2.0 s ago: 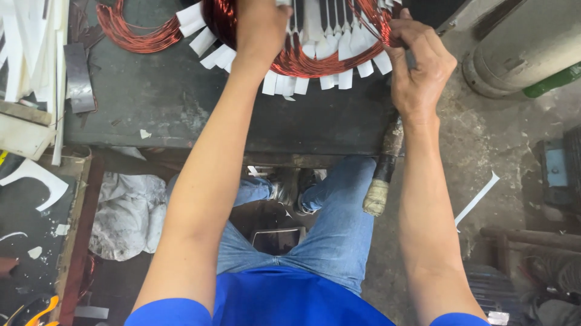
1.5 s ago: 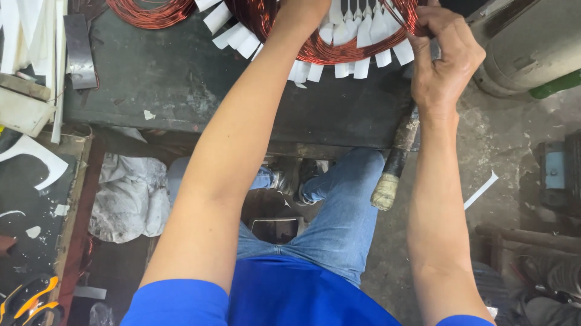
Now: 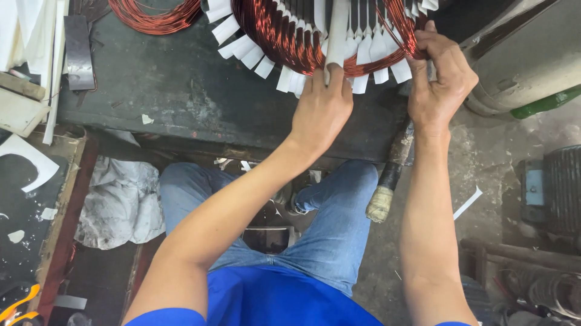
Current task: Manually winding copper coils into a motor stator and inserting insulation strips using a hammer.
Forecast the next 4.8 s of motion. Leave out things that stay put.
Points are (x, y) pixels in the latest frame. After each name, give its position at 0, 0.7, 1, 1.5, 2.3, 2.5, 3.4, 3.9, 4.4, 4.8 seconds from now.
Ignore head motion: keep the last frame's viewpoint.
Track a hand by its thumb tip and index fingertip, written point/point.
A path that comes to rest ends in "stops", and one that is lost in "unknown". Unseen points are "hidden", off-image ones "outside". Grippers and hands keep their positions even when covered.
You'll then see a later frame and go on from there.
copper wire coil: (402, 27) (393, 20) (391, 24) (390, 20) (397, 9) (396, 10) (398, 22) (388, 33) (377, 55) (377, 65)
long white insulation strip: (338, 34) (333, 19) (338, 17) (340, 20) (332, 19) (335, 10) (335, 12) (335, 13) (340, 0) (340, 0)
left hand: (328, 85)/(335, 85) (330, 63)/(334, 79) (337, 71)/(340, 72) (341, 84)/(338, 78) (347, 82)/(348, 81) (345, 79)/(345, 71) (330, 47)/(333, 26) (316, 47)/(330, 17) (313, 32)/outside (383, 86)/(361, 56)
right hand: (413, 50)/(414, 45) (411, 38)/(412, 37) (413, 52)/(414, 43) (411, 49)/(411, 40) (407, 39)/(412, 33) (405, 39)/(413, 33) (414, 57)/(414, 50) (415, 57)/(413, 55) (409, 63)/(409, 58) (414, 65)/(409, 61)

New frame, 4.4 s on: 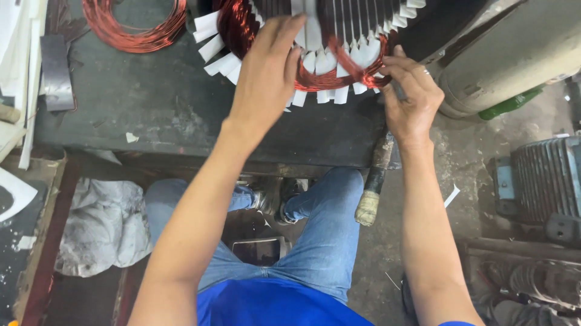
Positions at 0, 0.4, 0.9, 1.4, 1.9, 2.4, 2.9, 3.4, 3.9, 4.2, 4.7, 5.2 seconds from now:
copper wire coil: (354, 68) (354, 77) (357, 88) (356, 82) (346, 85) (343, 65) (331, 67) (328, 72) (332, 79) (327, 82) stops
left hand: (293, 48)/(302, 16) (361, 96)/(339, 69) (358, 105)/(326, 94) (353, 89)/(318, 81) (337, 56)/(329, 39) outside outside outside (310, 17)/(325, 44) (305, 49)/(320, 65) stops
right hand: (384, 74)/(383, 70) (388, 75)/(383, 72) (362, 103)/(382, 89) (354, 84)/(372, 84) (366, 99)/(365, 87) (363, 81)/(363, 75) (327, 75)/(345, 83) (334, 81)/(350, 94) (334, 89)/(352, 98) (332, 93)/(347, 107) (327, 93)/(341, 100) (327, 92)/(342, 105)

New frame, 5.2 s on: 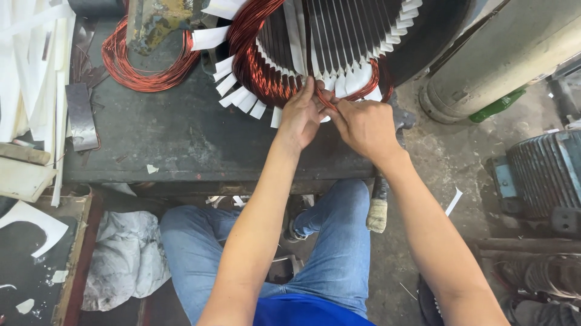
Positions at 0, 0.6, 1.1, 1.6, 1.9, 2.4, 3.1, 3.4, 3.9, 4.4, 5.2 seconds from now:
copper wire coil: (327, 102) (326, 102) (326, 103) (325, 102) (325, 99) (319, 89) (319, 88) (317, 87) (317, 88) (316, 94) (323, 97)
long white insulation strip: (315, 50) (315, 50) (315, 50) (315, 50) (315, 50) (315, 50) (310, 38) (309, 40) stops
left hand: (308, 77)/(323, 85) (308, 75)/(323, 85) (308, 80)/(323, 89) (296, 78)/(328, 78) (292, 84)/(322, 80) (307, 89)/(328, 88) (326, 103)/(334, 93) (320, 103)/(326, 93) (324, 110)/(316, 88) (306, 103)/(299, 77) (311, 107)/(311, 89)
right hand: (331, 110)/(345, 121) (330, 109)/(343, 118) (331, 112)/(344, 118) (323, 112)/(343, 114) (316, 116)/(336, 104) (291, 61)/(318, 34) (298, 27)/(303, 17) (320, 14)/(310, 14) (314, 86)/(315, 77) (314, 76)/(319, 80) (311, 84)/(320, 74)

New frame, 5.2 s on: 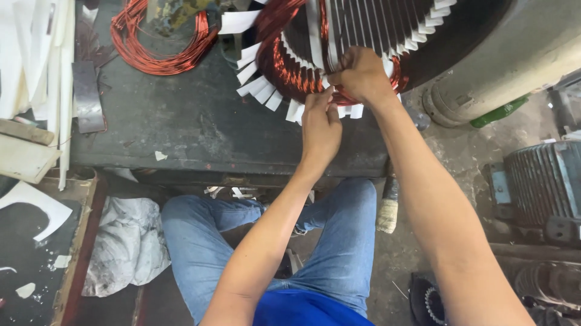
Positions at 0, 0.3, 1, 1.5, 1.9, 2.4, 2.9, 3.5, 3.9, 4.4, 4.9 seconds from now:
left hand: (331, 106)/(331, 86) (321, 104)/(325, 85) (318, 115)/(324, 73) (326, 122)/(330, 79) (336, 129)/(343, 95) (326, 121)/(331, 93) (323, 120)/(328, 92) (327, 125)/(331, 88) (327, 128)/(331, 101) (331, 132)/(335, 95) (318, 125)/(322, 103)
right hand: (331, 82)/(342, 72) (333, 81)/(339, 67) (331, 85)/(341, 68) (330, 89)/(343, 57) (328, 68)/(337, 58) (327, 82)/(335, 63) (335, 84)/(331, 66) (336, 86)/(345, 72) (346, 85)/(341, 65) (331, 80)/(334, 79) (331, 80)/(336, 82)

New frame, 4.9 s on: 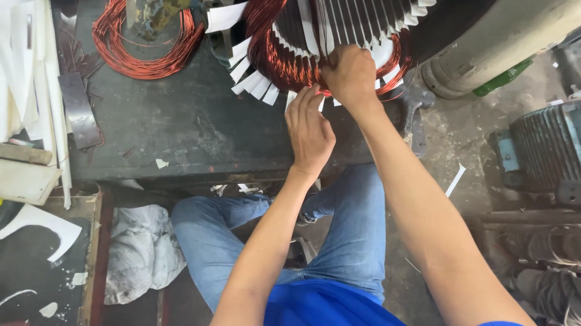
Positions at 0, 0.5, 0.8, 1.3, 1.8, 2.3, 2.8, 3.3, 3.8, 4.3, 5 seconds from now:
copper wire coil: (340, 89) (345, 87) (348, 85) (352, 84) (365, 82) (370, 78) (370, 79) (357, 82) (359, 78) (360, 81) (355, 82)
left hand: (319, 117)/(321, 94) (312, 108)/(323, 84) (312, 94)/(331, 63) (319, 92)/(333, 69) (312, 92)/(327, 62) (317, 91)/(331, 66) (322, 89)/(335, 70) (331, 94)/(331, 70) (336, 93)/(337, 73) (339, 93)/(335, 76) (343, 92)/(335, 75)
right hand: (327, 67)/(333, 69) (330, 85)/(333, 86) (334, 81)/(331, 79) (343, 89)/(343, 88) (335, 94)/(328, 71) (344, 91)/(336, 81) (347, 95)/(338, 83) (349, 95)/(348, 84) (341, 94)/(344, 82) (345, 96)/(343, 88) (358, 98)/(358, 91)

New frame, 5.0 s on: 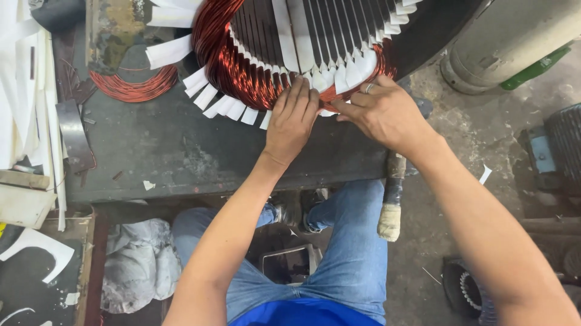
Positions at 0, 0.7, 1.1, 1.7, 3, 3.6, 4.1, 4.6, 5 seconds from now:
long white insulation strip: (301, 36) (301, 36) (301, 36) (307, 26) (429, 156) (368, 168) (344, 163) stops
long white insulation strip: (285, 36) (285, 36) (285, 36) (285, 36) (421, 162) (353, 181) (336, 162) stops
left hand: (324, 108)/(315, 90) (315, 106)/(316, 89) (308, 104)/(315, 88) (309, 105)/(315, 89) (321, 116)/(314, 91) (338, 117)/(314, 92) (334, 111)/(312, 88) (322, 110)/(313, 88) (321, 110)/(314, 88)
right hand: (335, 116)/(338, 108) (342, 113)/(352, 105) (314, 52)/(316, 31) (315, 11)/(318, 1) (487, 197)/(490, 215) (359, 222)/(378, 236) (323, 182)/(349, 171) (326, 119)/(355, 104) (314, 118)/(356, 107)

